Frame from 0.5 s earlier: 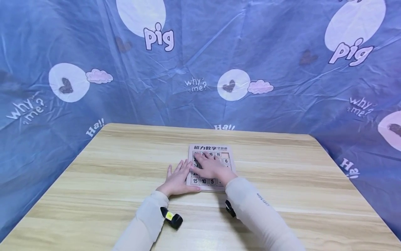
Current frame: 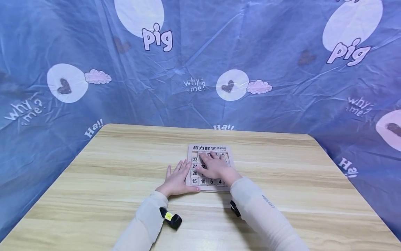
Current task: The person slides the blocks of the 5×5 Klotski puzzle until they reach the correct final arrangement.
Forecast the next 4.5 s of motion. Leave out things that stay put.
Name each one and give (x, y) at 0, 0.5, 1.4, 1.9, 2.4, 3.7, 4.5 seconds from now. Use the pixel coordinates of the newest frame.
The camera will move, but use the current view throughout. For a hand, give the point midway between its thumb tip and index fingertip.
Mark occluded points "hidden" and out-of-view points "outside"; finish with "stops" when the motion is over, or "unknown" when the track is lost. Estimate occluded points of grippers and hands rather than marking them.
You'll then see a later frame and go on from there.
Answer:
number tile 3: hidden hidden (229, 182) (229, 182) (229, 182) (220, 182) (220, 182)
right hand: (201, 161) (201, 168) (193, 189) (199, 184) (233, 193) (223, 158) (223, 168)

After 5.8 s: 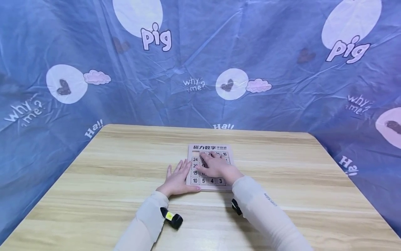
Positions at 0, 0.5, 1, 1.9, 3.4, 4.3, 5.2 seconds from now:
right hand: (201, 160) (200, 172) (194, 193) (204, 187) (223, 158) (214, 161) unknown

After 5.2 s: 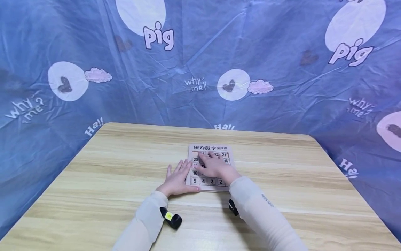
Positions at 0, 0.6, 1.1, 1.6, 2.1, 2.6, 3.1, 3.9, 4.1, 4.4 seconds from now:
number tile 4: (204, 181) (204, 181) (204, 181) (204, 181) (204, 181) (204, 181) (195, 181) stops
number tile 3: (212, 181) (212, 181) (212, 181) (212, 181) (212, 181) (212, 181) (204, 181) stops
number tile 2: (221, 181) (221, 181) (221, 181) (221, 181) (221, 181) (221, 181) (212, 182) stops
number tile 1: (229, 180) (229, 180) (229, 180) (229, 180) (229, 181) (229, 182) (221, 182) stops

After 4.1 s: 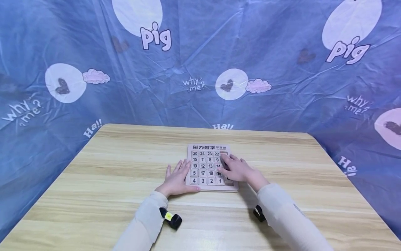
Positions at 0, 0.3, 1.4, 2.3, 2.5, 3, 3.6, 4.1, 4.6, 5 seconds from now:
number tile 3: (203, 181) (203, 181) (203, 181) (203, 181) (203, 181) (203, 181) (203, 181) (197, 181) stops
number tile 2: (212, 181) (212, 181) (212, 181) (212, 181) (212, 181) (212, 181) (212, 181) (206, 181) stops
number tile 1: (221, 181) (221, 181) (221, 181) (221, 181) (221, 181) (221, 181) (221, 181) (214, 181) stops
number tile 6: (228, 179) hidden hidden hidden (229, 182) (229, 182) (228, 181) (223, 181) stops
right hand: (223, 161) (223, 168) (197, 159) (198, 182) unknown

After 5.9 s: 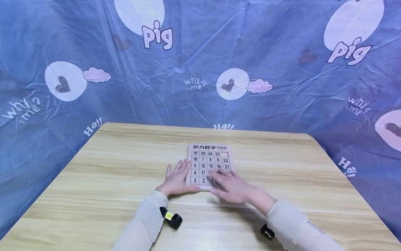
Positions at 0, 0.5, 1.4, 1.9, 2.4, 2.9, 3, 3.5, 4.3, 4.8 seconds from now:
number tile 11: hidden hidden hidden hidden (229, 181) (229, 181) (229, 181) (228, 181) (220, 181) (220, 181)
number tile 24: (210, 153) (210, 153) (213, 154) (218, 154) stops
number tile 15: (195, 153) (195, 153) (198, 153) (204, 153) stops
right hand: (214, 182) (192, 179) (197, 159) (202, 164) unknown

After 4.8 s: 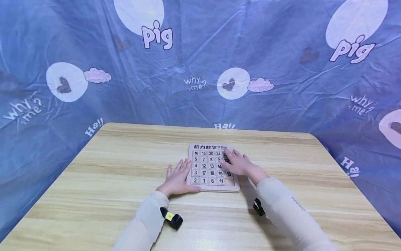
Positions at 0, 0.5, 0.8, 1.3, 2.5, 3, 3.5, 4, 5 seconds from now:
number tile 16: (229, 174) (230, 182) (230, 182) (230, 182) (230, 182) (230, 182) (229, 182) (229, 181) (221, 181)
right hand: (227, 155) (227, 161) (220, 163) unknown

